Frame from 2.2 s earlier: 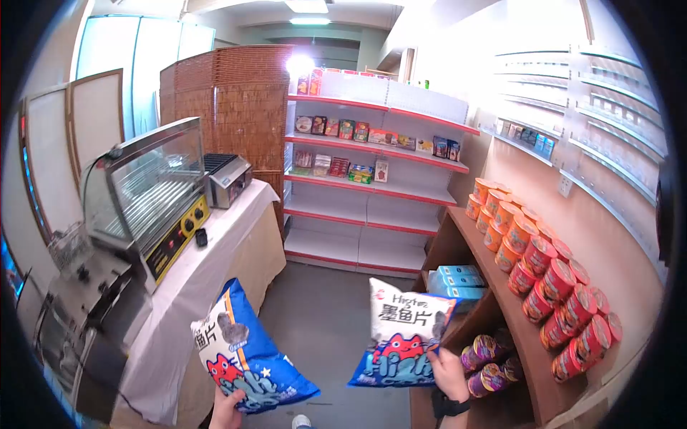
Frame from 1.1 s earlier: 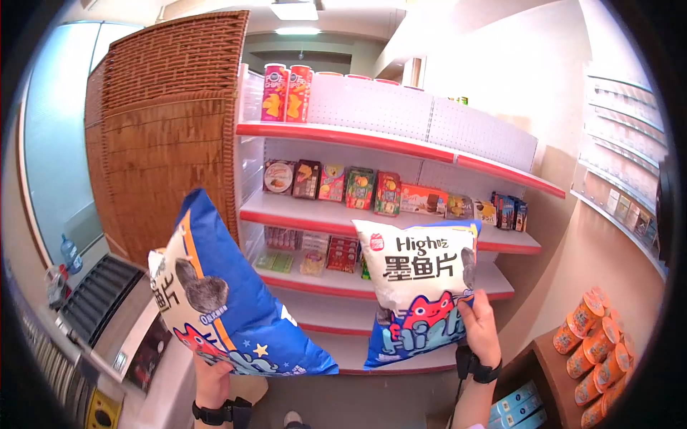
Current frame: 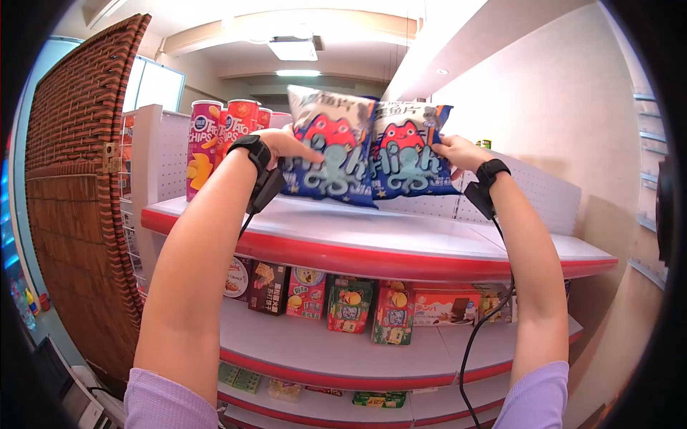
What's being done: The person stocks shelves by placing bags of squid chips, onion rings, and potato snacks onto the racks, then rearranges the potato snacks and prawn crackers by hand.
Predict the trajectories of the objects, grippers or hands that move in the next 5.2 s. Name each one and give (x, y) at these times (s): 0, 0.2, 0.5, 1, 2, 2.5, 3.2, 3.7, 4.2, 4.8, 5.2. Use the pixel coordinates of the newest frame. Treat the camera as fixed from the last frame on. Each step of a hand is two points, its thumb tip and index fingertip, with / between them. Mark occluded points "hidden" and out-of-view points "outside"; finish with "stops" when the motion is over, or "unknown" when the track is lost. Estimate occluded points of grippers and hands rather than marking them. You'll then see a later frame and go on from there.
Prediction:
blue and white squid chips bag: (328, 147) (323, 167) (325, 168) (330, 164) hidden hidden hidden hidden hidden hidden hidden
blue and white squid chips bag: (409, 149) (395, 162) (392, 167) (396, 166) (414, 156) stops
left hand: (315, 161)/(303, 135) (298, 175)/(285, 123) (321, 170)/(309, 107) (324, 189)/(338, 136) (275, 286)/(292, 195) outside unknown
right hand: (433, 148)/(433, 152) (422, 168)/(421, 172) (421, 175)/(421, 178) (421, 186)/(425, 183) (484, 188)/(484, 175) unknown

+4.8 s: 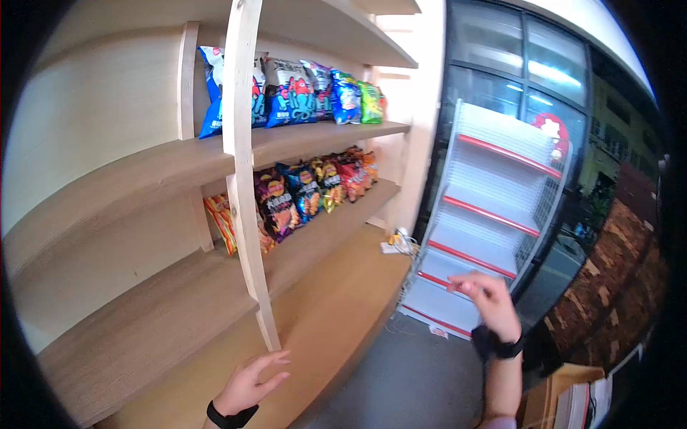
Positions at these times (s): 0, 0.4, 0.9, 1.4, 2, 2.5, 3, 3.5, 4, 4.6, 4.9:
blue and white squid chips bag: (223, 93) (223, 93) (239, 93) (274, 80) (386, 125) hidden hidden hidden hidden hidden hidden
blue and white squid chips bag: (290, 92) (290, 93) (290, 95) (295, 95) (394, 139) (303, 428) hidden hidden hidden hidden hidden
left hand: (287, 379)/(286, 354) (370, 109)/(340, 63) (249, 96)/(226, 100) (269, 76)/(254, 78) (370, 106)/(351, 115) unknown
right hand: (461, 288)/(451, 282) (342, 85)/(334, 86) (302, 95)/(304, 97) (307, 80)/(308, 84) (412, 125)/(403, 124) (327, 389)/(323, 395) unknown

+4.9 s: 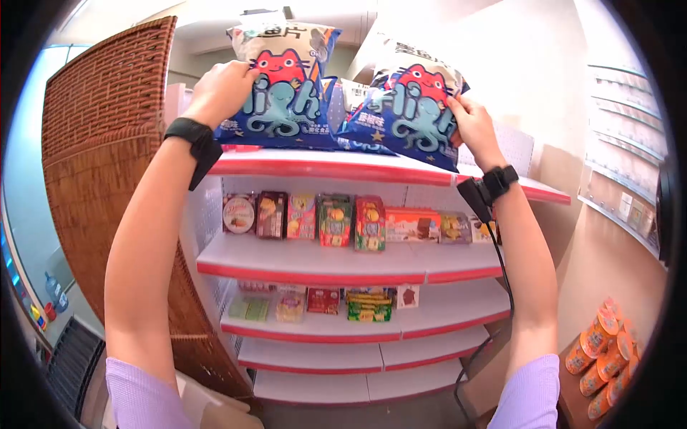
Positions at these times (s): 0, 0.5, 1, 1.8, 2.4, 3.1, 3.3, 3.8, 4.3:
blue and white squid chips bag: (279, 88) (300, 114) (300, 113) (304, 114) (305, 113) (309, 113) (309, 113) hidden hidden
blue and white squid chips bag: (411, 105) (378, 113) (375, 115) (372, 113) (373, 115) (375, 115) (375, 115) hidden hidden
left hand: (255, 72)/(244, 77) (284, 102)/(274, 105) (301, 131)/(284, 81) (304, 139)/(301, 90) (313, 143)/(311, 95) (331, 133)/(323, 87) (381, 192)/(392, 146) outside unknown
right hand: (451, 101)/(447, 107) (403, 105)/(404, 107) (397, 118)/(403, 124) (387, 121)/(396, 128) (394, 95)/(410, 97) (405, 94)/(424, 87) (452, 167)/(455, 149) unknown

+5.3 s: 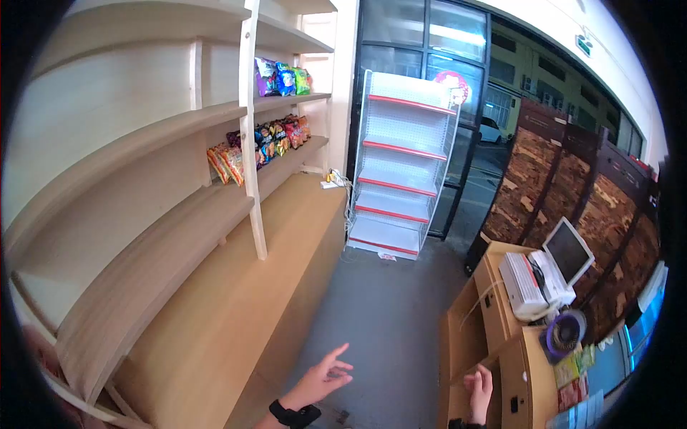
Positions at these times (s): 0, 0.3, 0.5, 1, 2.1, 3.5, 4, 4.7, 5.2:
purple and white squid chips bag: (265, 77) (265, 77) (265, 77) (265, 77) (265, 77) (302, 112) (211, 251) hidden hidden
blue Lonely God potato snack bag: (284, 79) (284, 79) (284, 79) (284, 79) (278, 71) (336, 235) (413, 379) hidden hidden
left hand: (350, 383)/(344, 349) (314, 288)/(303, 272) (311, 218)/(307, 213) (321, 165)/(319, 159) (312, 76)/(297, 69) (346, 267)/(355, 276) (414, 372)/(417, 401) outside unknown
right hand: (477, 375)/(476, 368) (402, 264)/(400, 259) (377, 201)/(374, 200) (335, 106)/(330, 105) (309, 72)/(306, 74) (329, 109)/(320, 107) (230, 218)/(221, 226) unknown

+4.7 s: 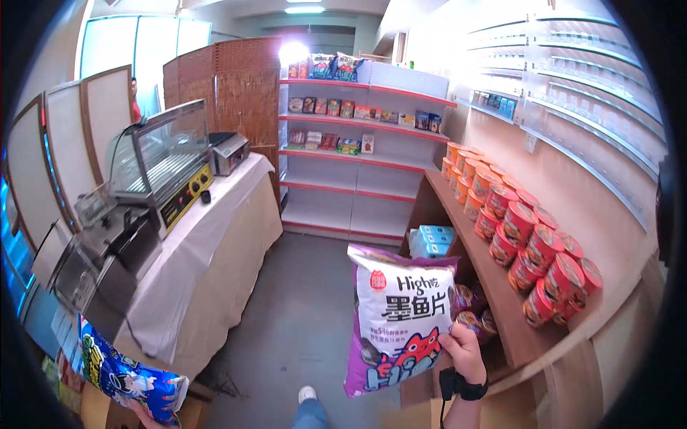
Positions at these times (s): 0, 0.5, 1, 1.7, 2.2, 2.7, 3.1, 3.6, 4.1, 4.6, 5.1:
purple and white squid chips bag: (399, 320) (406, 213) (383, 130) (370, 69) (368, 72) (365, 73) (365, 73) (365, 73) (365, 73) (365, 73) hidden
blue Lonely God potato snack bag: (129, 378) (230, 198) (259, 152) (305, 104) (311, 91) (358, 65) (371, 68) (372, 74) stops
left hand: (131, 398)/(131, 380) (232, 209)/(230, 205) (266, 155)/(258, 157) (308, 107)/(306, 109) (314, 97)/(311, 96) (359, 64)/(357, 63) (362, 70)/(362, 65) unknown
right hand: (441, 335)/(438, 339) (419, 217)/(417, 216) (392, 134)/(392, 136) (383, 66)/(385, 67) (376, 71)/(378, 73) (377, 61)/(379, 61) (372, 68)/(375, 68) (370, 73)/(378, 72) (369, 73)/(375, 73) (373, 71)/(380, 67) (383, 112)/(386, 110)

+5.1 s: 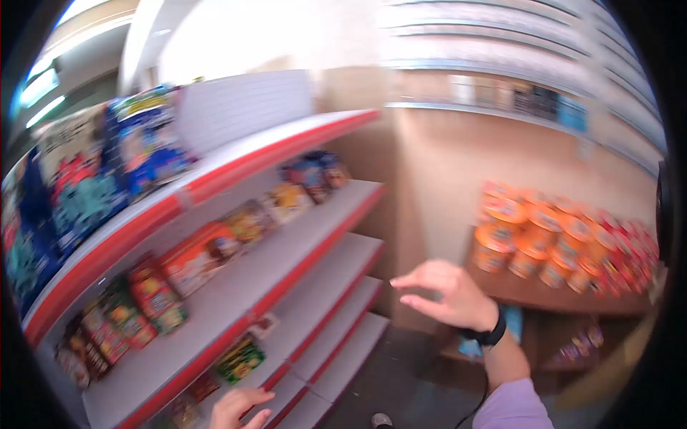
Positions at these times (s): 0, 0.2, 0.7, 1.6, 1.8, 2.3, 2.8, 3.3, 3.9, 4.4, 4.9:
left hand: (270, 414)/(271, 399) (362, 422)/(364, 413) (601, 399)/(605, 393) unknown
right hand: (411, 301)/(405, 284) (546, 363)/(546, 355) unknown

